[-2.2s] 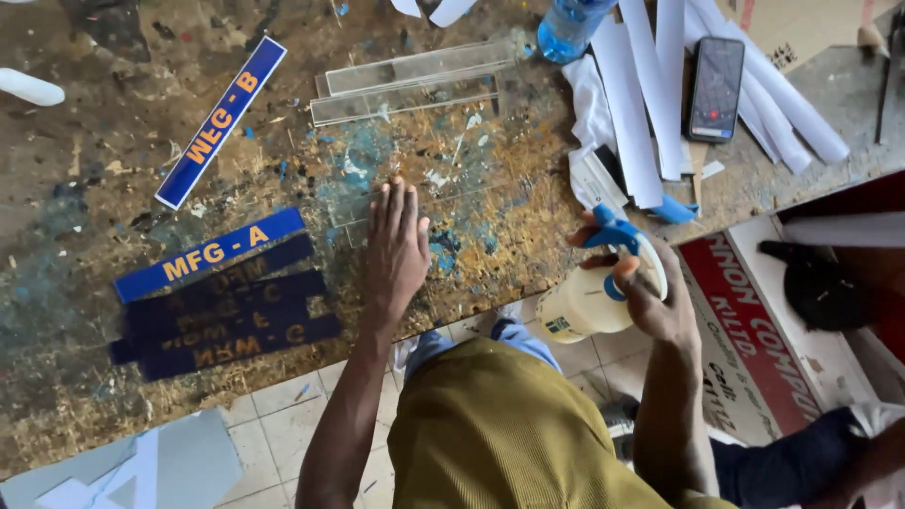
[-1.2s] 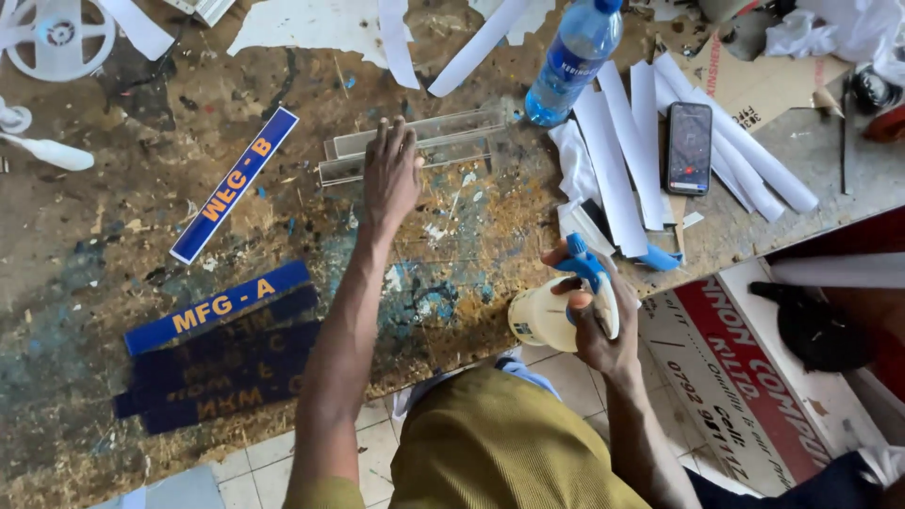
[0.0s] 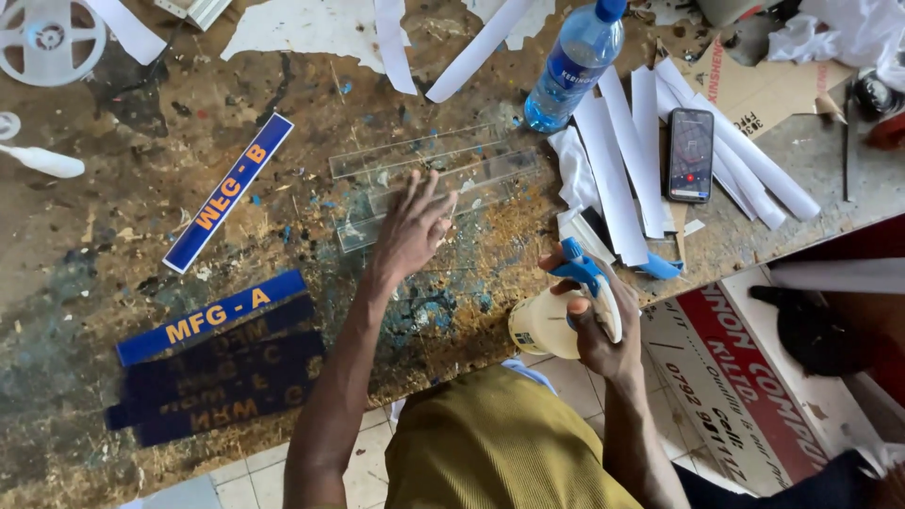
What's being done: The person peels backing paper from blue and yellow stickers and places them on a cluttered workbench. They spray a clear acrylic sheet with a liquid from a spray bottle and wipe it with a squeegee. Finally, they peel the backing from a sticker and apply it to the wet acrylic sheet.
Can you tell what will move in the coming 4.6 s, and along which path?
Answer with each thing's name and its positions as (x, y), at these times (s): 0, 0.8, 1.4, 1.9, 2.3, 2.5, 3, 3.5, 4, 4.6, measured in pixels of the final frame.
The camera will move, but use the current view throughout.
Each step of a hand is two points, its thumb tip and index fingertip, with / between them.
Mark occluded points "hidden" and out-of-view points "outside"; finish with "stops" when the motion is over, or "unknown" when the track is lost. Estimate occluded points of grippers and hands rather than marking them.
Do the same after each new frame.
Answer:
clear acrylic strip: hidden hidden hidden hidden hidden (429, 160) (429, 160) (429, 160) (429, 160) (435, 178)
clear acrylic strip: (438, 202) (425, 199) (423, 183) (423, 183) (423, 183) (423, 183) (423, 183) (440, 205) (458, 225) (460, 218)
clear acrylic strip: (428, 171) (428, 171) (432, 159) (448, 136) (460, 223) (458, 222) (454, 241) stops
left hand: (447, 222)/(456, 195) (437, 205)/(431, 193) (428, 174)/(438, 170) (424, 150)/(433, 146) (467, 214)/(476, 217) (473, 222)/(474, 213) (474, 244)/(472, 228) (453, 213)/(458, 195) (472, 220)/(476, 201) (432, 201)/(440, 174)

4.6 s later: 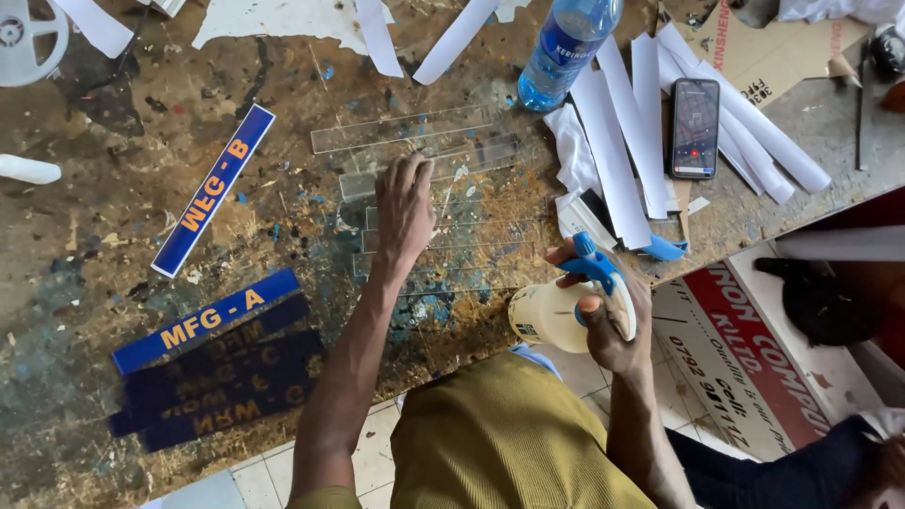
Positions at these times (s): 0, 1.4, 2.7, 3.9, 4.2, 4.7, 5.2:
spray bottle with blue trigger: (563, 305) (563, 311) (564, 309) (583, 312) (580, 316) (605, 211) (577, 133)
clear acrylic strip: (402, 127) (402, 127) (407, 131) (432, 146) (427, 150) (423, 149) (423, 126)
clear acrylic strip: (427, 167) (429, 152) (426, 157) (433, 169) (427, 172) (423, 171) (426, 148)
clear acrylic strip: (428, 175) (447, 189) (434, 179) (427, 194) (422, 199) (422, 200) (421, 185)
clear acrylic strip: (452, 215) (452, 215) (452, 215) (436, 224) (427, 232) stops
clear acrylic strip: (450, 239) (450, 239) (450, 239) (435, 248) stops
left hand: (425, 191)/(432, 162) (450, 186)/(449, 189) (459, 161)/(414, 122) (475, 189)/(445, 145) (472, 187)/(441, 147) (423, 183)/(389, 141) (419, 187)/(389, 142)
right hand: (583, 303)/(567, 235) (582, 313)/(569, 244) (585, 313)/(569, 240) (631, 338)/(613, 252) (627, 337)/(610, 254) (652, 212)/(651, 151) (615, 69)/(605, 60)

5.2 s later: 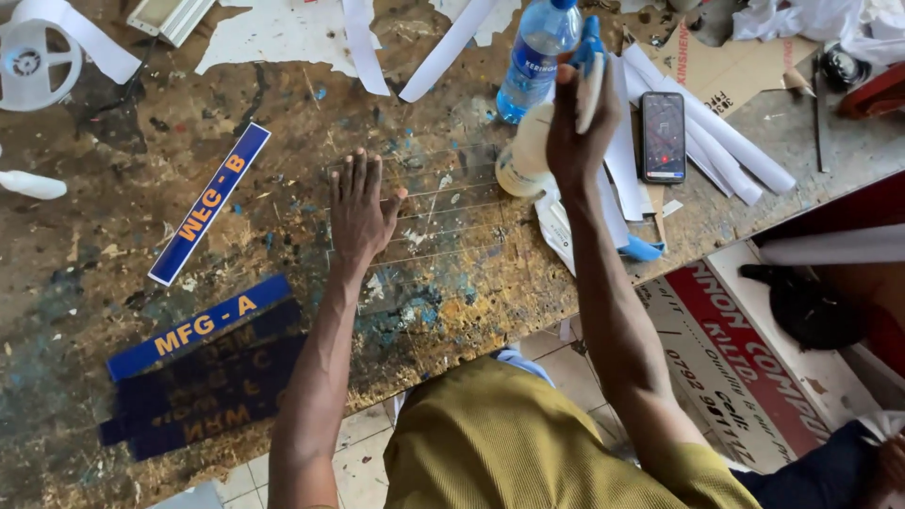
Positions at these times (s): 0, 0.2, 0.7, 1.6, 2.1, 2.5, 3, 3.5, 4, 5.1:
left hand: (405, 195)/(376, 155) (404, 193)/(374, 155) (408, 189)/(379, 158) (398, 198)/(373, 171) (417, 198)/(383, 171) (380, 208)/(343, 183) (375, 208)/(338, 181) (479, 327)/(466, 286) (470, 305)/(456, 279) (426, 313)/(385, 282)
right hand: (565, 69)/(559, 63) (575, 55)/(577, 53) (555, 173)/(647, 130) (456, 270)/(464, 227) (471, 259)/(481, 218) (444, 264)/(453, 218) (524, 286)/(534, 250) (521, 283)/(521, 258) (527, 270)/(524, 252) (534, 305)/(533, 274)

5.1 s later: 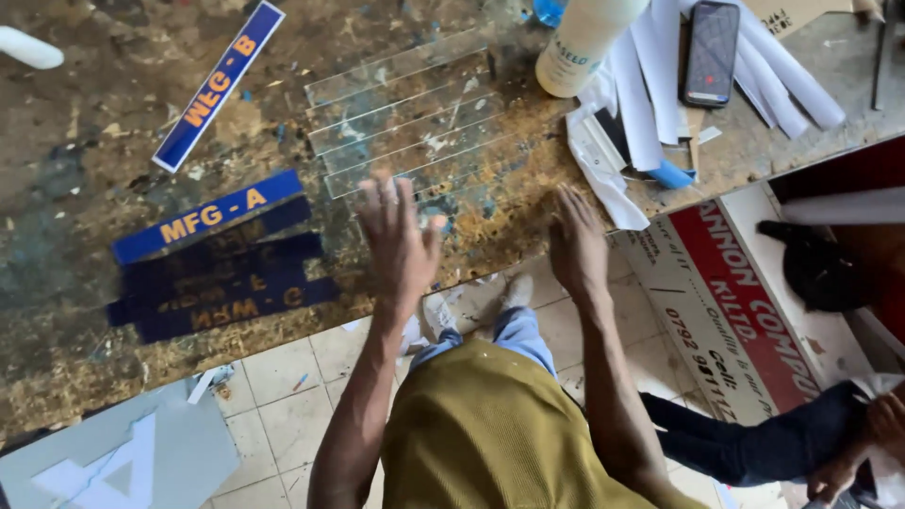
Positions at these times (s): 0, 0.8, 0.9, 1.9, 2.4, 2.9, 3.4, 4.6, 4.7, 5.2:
spray bottle with blue trigger: (587, 35) (587, 35) (587, 35) (587, 35) (587, 35) (587, 35) (603, 13) (502, 212) (501, 228) (564, 270)
left hand: (442, 218)/(403, 180) (386, 206)/(339, 178) (389, 204)/(341, 175) (361, 154)/(316, 132) (338, 129)/(298, 109) (325, 122)/(289, 105) (560, 102)/(535, 35) (528, 271)/(477, 223) (527, 289)/(472, 239) (572, 342)/(536, 276)
right hand: (554, 220)/(557, 187) (515, 155)/(526, 120) (504, 151)/(514, 117) (498, 93)/(494, 65) (496, 71)/(493, 43) (496, 70)/(495, 40) outside (454, 156)/(452, 170) (465, 162)/(442, 159) (593, 208)/(566, 232)

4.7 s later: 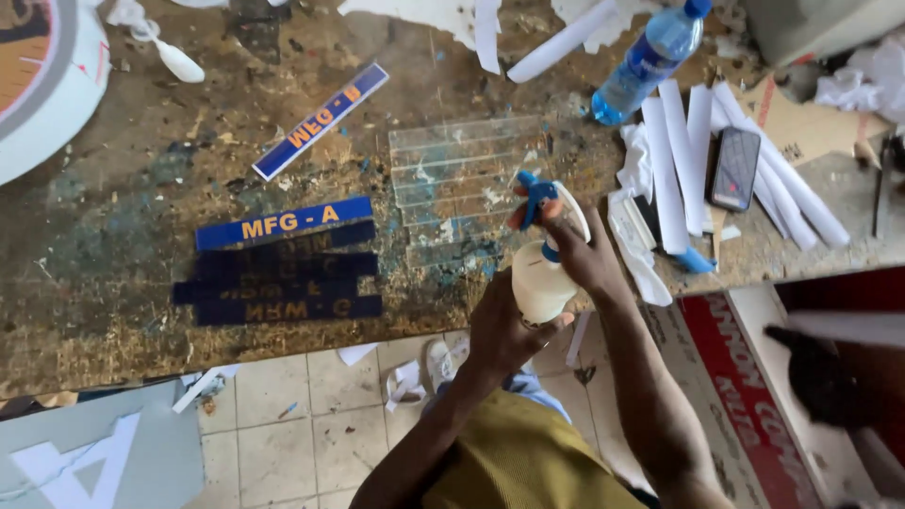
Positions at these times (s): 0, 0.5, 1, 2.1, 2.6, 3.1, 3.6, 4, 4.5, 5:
spray bottle with blue trigger: (544, 266) (592, 318) (575, 327) (549, 355) (495, 367) (583, 352) (598, 344) (605, 299) (582, 264) (516, 269)
left hand: (566, 319)/(521, 268) (597, 380)/(568, 316) (616, 375)/(571, 322) (562, 408)/(552, 341) (528, 397)/(485, 330) (619, 397)/(587, 324) (636, 387)/(614, 318) (639, 342)/(615, 272) (628, 281)/(580, 220) (538, 273)/(498, 223)
right hand: (541, 195)/(515, 193) (633, 258)/(603, 278) (591, 289)/(576, 292) (550, 327)/(545, 335) (473, 351)/(476, 340) (595, 313)/(591, 325) (624, 288)/(610, 317) (646, 237)/(625, 266) (631, 173)/(601, 194) (511, 177)/(489, 190)

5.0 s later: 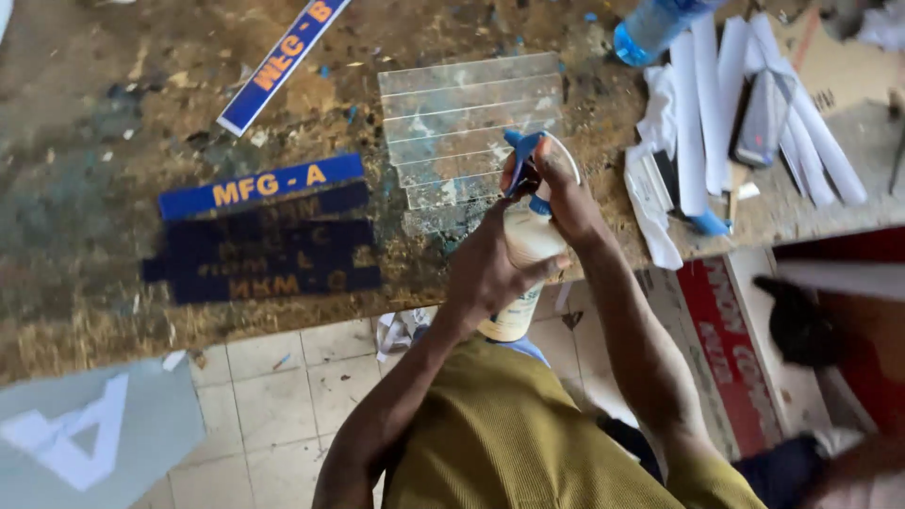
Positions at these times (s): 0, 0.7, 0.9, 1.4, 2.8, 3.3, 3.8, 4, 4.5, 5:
spray bottle with blue trigger: (527, 240) (612, 275) (612, 284) (649, 293) (623, 240) (689, 106) (645, 39) (654, 41) stops
white squeegee with black edge: (659, 181) (659, 181) (659, 181) (659, 181) (659, 181) (659, 181) (659, 181) (644, 165) (695, 145) (627, 229)
left hand: (564, 259)/(516, 196) (631, 316)/(612, 245) (628, 322)/(611, 260) (676, 332)/(637, 274) (645, 282)/(611, 183) (688, 155)/(670, 62) (663, 74)/outside (657, 88)/(614, 26) (680, 184)/(659, 148) (612, 218)/(627, 200)
right hand: (534, 143)/(504, 154) (658, 200)/(624, 224) (644, 208)/(621, 240) (643, 246)/(633, 267) (617, 170)/(611, 190) (719, 42)/outside (660, 138)/(666, 140) (634, 172)/(667, 142) (709, 148)/(714, 141) (637, 234)/(633, 228)

